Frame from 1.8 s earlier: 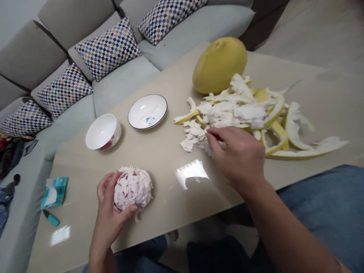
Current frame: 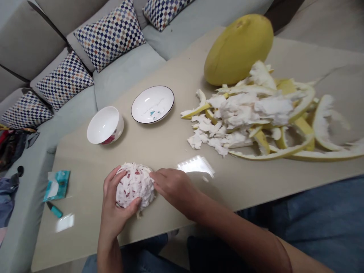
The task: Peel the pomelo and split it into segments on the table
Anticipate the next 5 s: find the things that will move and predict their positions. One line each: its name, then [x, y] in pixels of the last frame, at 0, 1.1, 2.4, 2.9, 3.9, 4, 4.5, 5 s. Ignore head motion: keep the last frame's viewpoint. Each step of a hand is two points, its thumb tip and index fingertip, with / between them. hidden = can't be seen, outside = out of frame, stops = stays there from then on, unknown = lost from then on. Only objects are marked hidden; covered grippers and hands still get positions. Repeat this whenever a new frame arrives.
peeled pomelo with white pith: [135, 186] [129, 180] [133, 183] [132, 182] [133, 185] stops
left hand: [138, 195]/[126, 173] [128, 184]/[121, 163] [134, 193]/[127, 169] [134, 195]/[127, 171] [135, 199]/[129, 174] [136, 200]/[129, 174] [139, 202]/[132, 176] [139, 201]/[133, 176]
right hand: [156, 180]/[154, 182] [149, 184]/[145, 172] [152, 169]/[149, 172] [150, 175]/[152, 180] [161, 178]/[156, 171] [148, 188]/[147, 182] [148, 185]/[151, 186] [150, 180]/[153, 185]

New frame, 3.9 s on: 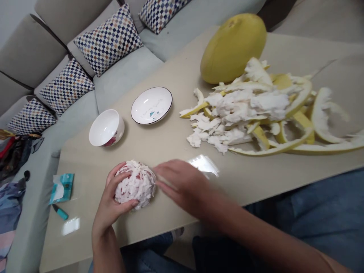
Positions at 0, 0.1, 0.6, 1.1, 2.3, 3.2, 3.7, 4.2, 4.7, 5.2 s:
peeled pomelo with white pith: [135, 184] [135, 183] [135, 185] [135, 184] [138, 189] [142, 175] [142, 174] [142, 174] [141, 173] [142, 170]
left hand: [138, 198]/[130, 174] [138, 199]/[131, 174] [141, 201]/[133, 176] [141, 200]/[134, 176] [132, 193]/[132, 172] [134, 163]/[134, 155] [135, 161]/[134, 154] [134, 161]/[133, 155] [134, 159]/[133, 154] [133, 155]/[133, 152]
right hand: [161, 176]/[156, 170] [150, 187]/[148, 181] [150, 184]/[153, 186] [152, 179]/[154, 184] [238, 123]/[223, 118] [157, 181]/[156, 181] [156, 182]/[154, 180] [157, 186]/[154, 187] [150, 189]/[155, 195] [152, 183]/[150, 181]

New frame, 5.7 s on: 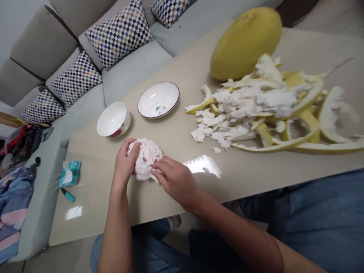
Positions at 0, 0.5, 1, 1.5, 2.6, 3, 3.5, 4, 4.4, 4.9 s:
peeled pomelo with white pith: [145, 159] [145, 158] [146, 159] [145, 159] [137, 152] [145, 175] [143, 174] [143, 171] stops
left hand: [138, 142]/[138, 142] [136, 143]/[137, 142] [137, 143]/[138, 142] [136, 143]/[137, 142] [128, 131]/[138, 142] [134, 149]/[138, 152] [148, 182]/[142, 162] [150, 184]/[142, 167] stops
right hand: [154, 169]/[153, 171] [163, 179]/[162, 183] [154, 175]/[153, 173] [165, 183]/[164, 187] [151, 152]/[148, 140] [163, 176]/[162, 177] [155, 171]/[154, 165] [156, 164]/[156, 166] [156, 166]/[159, 167] [155, 164]/[160, 164]

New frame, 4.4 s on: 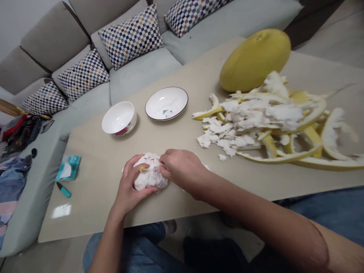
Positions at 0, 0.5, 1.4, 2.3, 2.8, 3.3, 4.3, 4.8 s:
peeled pomelo with white pith: [150, 172] [152, 172] [152, 172] [152, 171] [151, 171] [140, 167] [152, 173] [150, 173]
left hand: [155, 186]/[149, 168] [155, 186]/[149, 167] [156, 186]/[149, 168] [154, 186]/[147, 167] [150, 185]/[143, 166] [128, 172]/[125, 156] [158, 188]/[147, 158] [156, 185]/[146, 160]
right hand: [162, 167]/[165, 169] [162, 165]/[166, 166] [167, 166]/[171, 169] [177, 159]/[168, 162] [169, 162]/[166, 162] [214, 127]/[203, 128] [167, 176]/[164, 177] [161, 172]/[164, 178]

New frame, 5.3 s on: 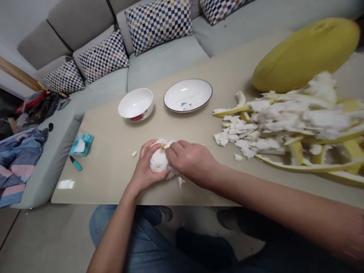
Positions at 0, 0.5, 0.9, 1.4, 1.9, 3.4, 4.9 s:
peeled pomelo with white pith: [163, 159] [162, 158] [166, 158] [168, 157] [163, 159] [164, 158] [171, 157]
right hand: [175, 152]/[174, 156] [169, 149]/[171, 154] [216, 118]/[211, 120] [199, 146]/[194, 141] [171, 150]/[171, 152] [173, 151]/[169, 151] [202, 156]/[197, 153]

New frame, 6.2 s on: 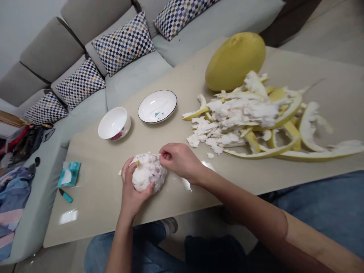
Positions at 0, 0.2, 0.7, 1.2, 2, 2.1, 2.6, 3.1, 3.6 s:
peeled pomelo with white pith: [149, 173] [148, 172] [148, 172] [149, 172] [150, 177] [149, 178] [149, 185] [146, 186] [148, 188]
left hand: [151, 181]/[138, 163] [150, 180]/[137, 164] [149, 183]/[136, 161] [138, 176]/[140, 156] [133, 169]/[136, 156] [138, 175]/[138, 159] [160, 197]/[139, 171] [157, 192]/[137, 171] [155, 190]/[139, 171]
right hand: [162, 157]/[160, 159] [176, 143]/[170, 143] [242, 109]/[226, 111] [168, 211]/[163, 205] [163, 188]/[160, 166] [165, 184]/[159, 164] [151, 181]/[148, 174] [139, 179]/[140, 183] [141, 177]/[140, 182]

